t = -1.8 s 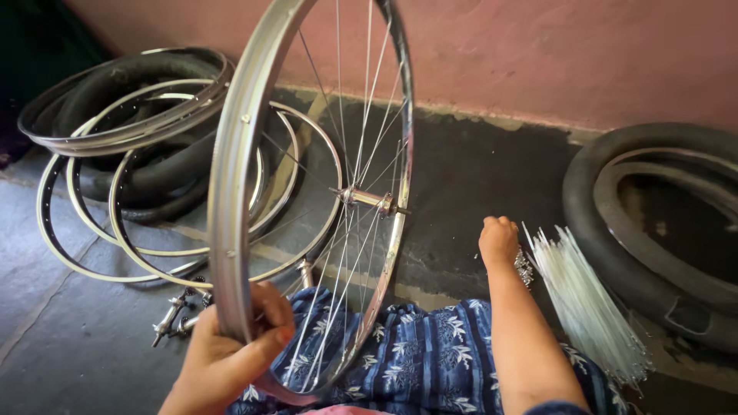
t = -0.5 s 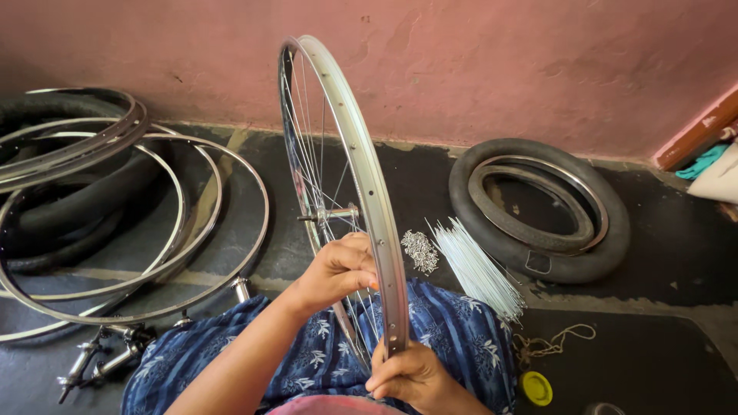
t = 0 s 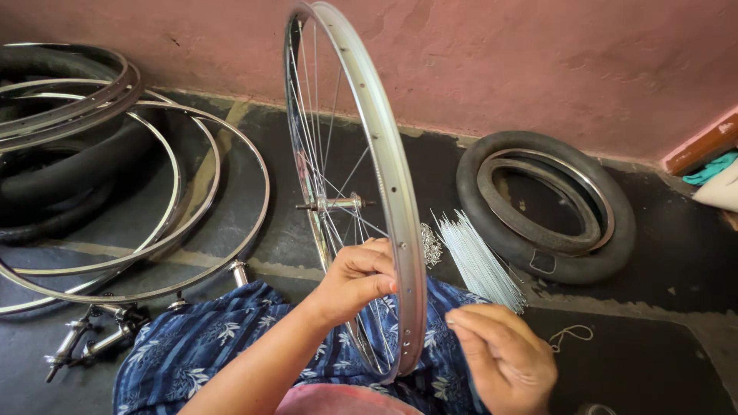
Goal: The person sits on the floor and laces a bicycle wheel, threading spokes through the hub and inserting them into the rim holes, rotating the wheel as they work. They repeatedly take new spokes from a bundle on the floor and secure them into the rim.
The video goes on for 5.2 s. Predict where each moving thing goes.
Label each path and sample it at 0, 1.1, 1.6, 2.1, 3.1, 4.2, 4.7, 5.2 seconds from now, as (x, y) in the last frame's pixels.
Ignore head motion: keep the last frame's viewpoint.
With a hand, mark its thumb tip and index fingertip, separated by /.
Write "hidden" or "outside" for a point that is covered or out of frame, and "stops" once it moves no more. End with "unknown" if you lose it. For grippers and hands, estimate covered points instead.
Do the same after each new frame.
partly laced silver bicycle wheel: (344, 202) (343, 201) (344, 199) (345, 198) (346, 199) (347, 198) (347, 198) (326, 196)
small metal spoke nipple: (450, 320) (418, 289) (419, 286) (415, 288) (415, 289) (411, 281) hidden hidden
left hand: (400, 289)/(402, 288) (412, 289)/(412, 288) (410, 283)/(411, 281) (409, 281)/(415, 280) (412, 284)/(418, 285) (403, 261)/(409, 257) (399, 238)/(401, 240) (360, 266)/(334, 206)
right hand: (457, 326)/(459, 313) (423, 297)/(429, 288) (420, 302)/(421, 289) (423, 306)/(422, 287) (386, 357)/(411, 346) (390, 340)/(408, 344) (394, 341)/(391, 345) (333, 383)/(334, 377)

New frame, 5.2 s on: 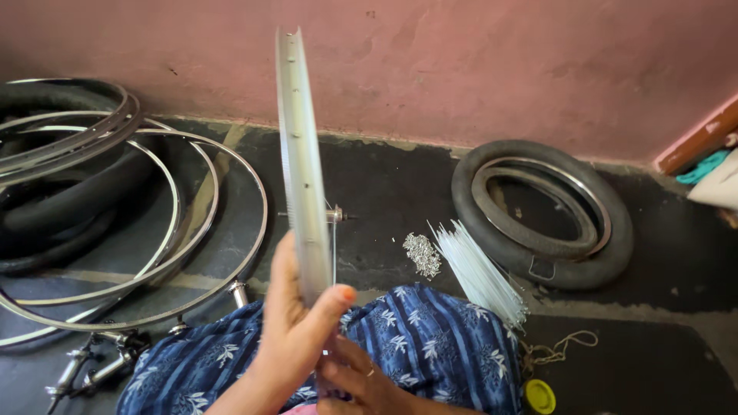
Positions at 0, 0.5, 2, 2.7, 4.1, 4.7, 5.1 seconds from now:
partly laced silver bicycle wheel: (314, 214) (303, 210) (316, 196) (293, 190) stops
thin steel spoke: hidden hidden (442, 195) (396, 210) (381, 212) stops
left hand: (346, 285)/(320, 224) (288, 359)/(273, 306) (216, 325)/(206, 261) (152, 297)/(121, 221) (166, 299)/(142, 232) stops
right hand: (329, 408)/(328, 402) (438, 242)/(439, 222) (441, 194)/(439, 188) (397, 206)/(384, 207) (395, 211)/(384, 210) stops

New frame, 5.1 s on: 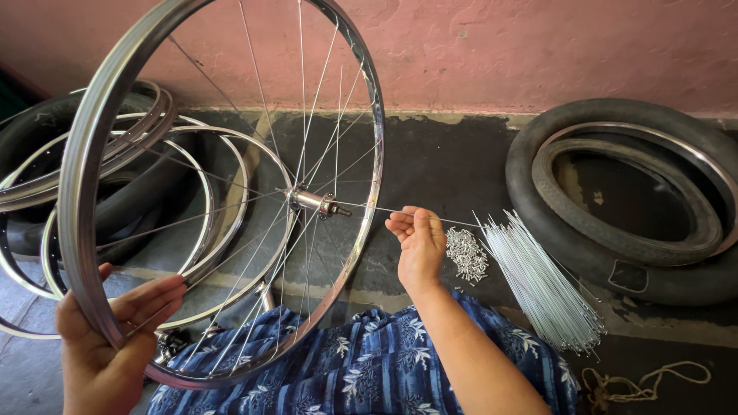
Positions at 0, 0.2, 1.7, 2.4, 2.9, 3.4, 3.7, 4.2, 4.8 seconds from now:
partly laced silver bicycle wheel: (295, 197) (295, 197) (301, 207) (296, 210) (292, 213) (282, 211) (286, 207) (284, 211) (290, 212)
thin steel spoke: (404, 212) (404, 212) (364, 211) (227, 231) (208, 236) (184, 225) (196, 207) (218, 214) hidden
left hand: (147, 335)/(104, 266) (147, 336)/(104, 267) (277, 210)/(282, 205) (173, 240)/(171, 241) (148, 240)/(146, 241) (171, 226)/(113, 233) (175, 193)/(125, 187) (188, 191)/(169, 183) (152, 270)/(175, 255)
right hand: (423, 212)/(409, 210) (421, 212)/(407, 210) (345, 219)/(344, 204) (344, 221)/(352, 208) (341, 224)/(349, 214) (333, 229)/(337, 221) (337, 226)/(340, 219) stops

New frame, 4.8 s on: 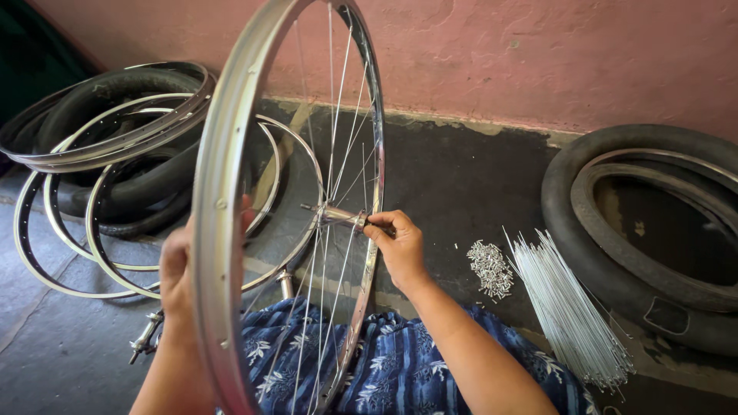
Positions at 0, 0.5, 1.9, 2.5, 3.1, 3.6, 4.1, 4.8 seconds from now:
partly laced silver bicycle wheel: (325, 211) (318, 215) (330, 201) (343, 210) (365, 243) (388, 241) (388, 247) (384, 252)
small metal spoke nipple: hidden hidden hidden hidden outside outside outside (464, 386)
left hand: (198, 253)/(219, 241) (234, 392)/(240, 352) (220, 335)/(236, 302) (330, 336)/(336, 306) (402, 386)/(420, 367) (440, 367)/(450, 356) (446, 353)/(454, 348) (456, 356)/(462, 351)
right hand: (366, 229)/(370, 222) (365, 229)/(370, 220) (452, 250)/(449, 252) (409, 335)/(396, 320) outside outside outside (463, 390)/(472, 388)

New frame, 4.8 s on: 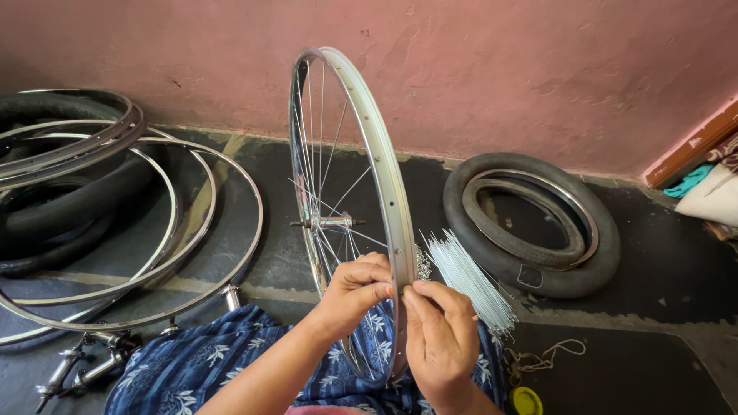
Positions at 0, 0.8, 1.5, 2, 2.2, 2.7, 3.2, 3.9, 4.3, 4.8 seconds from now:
partly laced silver bicycle wheel: (340, 220) (335, 219) (335, 220) (333, 220) (333, 219) (330, 219) (331, 220) (330, 220) (328, 220) (323, 216)
small metal spoke nipple: (405, 292) (396, 294) (388, 304) (386, 304) (386, 304) (385, 303) hidden hidden hidden hidden
left hand: (396, 293)/(399, 290) (392, 294)/(397, 291) (387, 300)/(394, 302) (384, 300)/(393, 302) (383, 302)/(390, 296) (380, 300)/(387, 293) (381, 296)/(392, 299) (375, 265)/(370, 263) (371, 265)/(377, 263) (345, 291)/(316, 223)
right hand: (404, 298)/(410, 288) (402, 317)/(400, 296) (396, 362)/(422, 344) (374, 369)/(421, 348) (375, 364)/(416, 349) (372, 363)/(404, 351) (371, 363)/(392, 352) (371, 364)/(389, 352) (369, 364)/(385, 354) (325, 372)/(343, 362)

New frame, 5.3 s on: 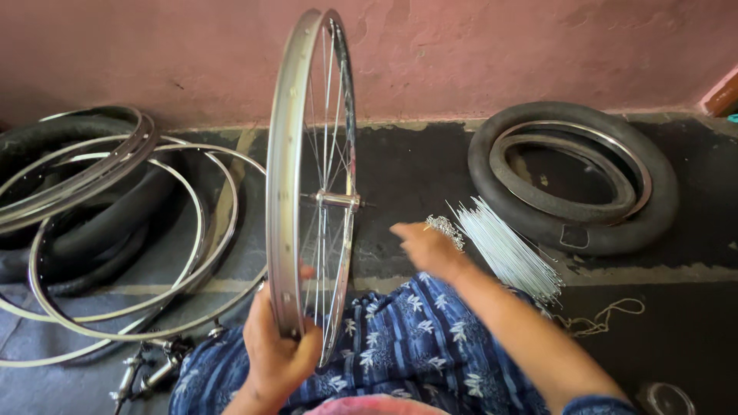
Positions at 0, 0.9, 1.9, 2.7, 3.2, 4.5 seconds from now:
partly laced silver bicycle wheel: (323, 198) (313, 199) (288, 187) (293, 182) stops
thin steel spoke: hidden hidden (483, 178) (397, 191) stops
left hand: (301, 321)/(291, 272) (241, 347)/(218, 297) (212, 326)/(175, 286) (183, 310)/(144, 262) (183, 311)/(144, 269) (188, 314)/(154, 266)
right hand: (404, 246)/(396, 229) (507, 260)/(510, 250) (480, 182)/(478, 176) (389, 191)/(382, 189) (382, 193)/(374, 192) (387, 191)/(381, 189)

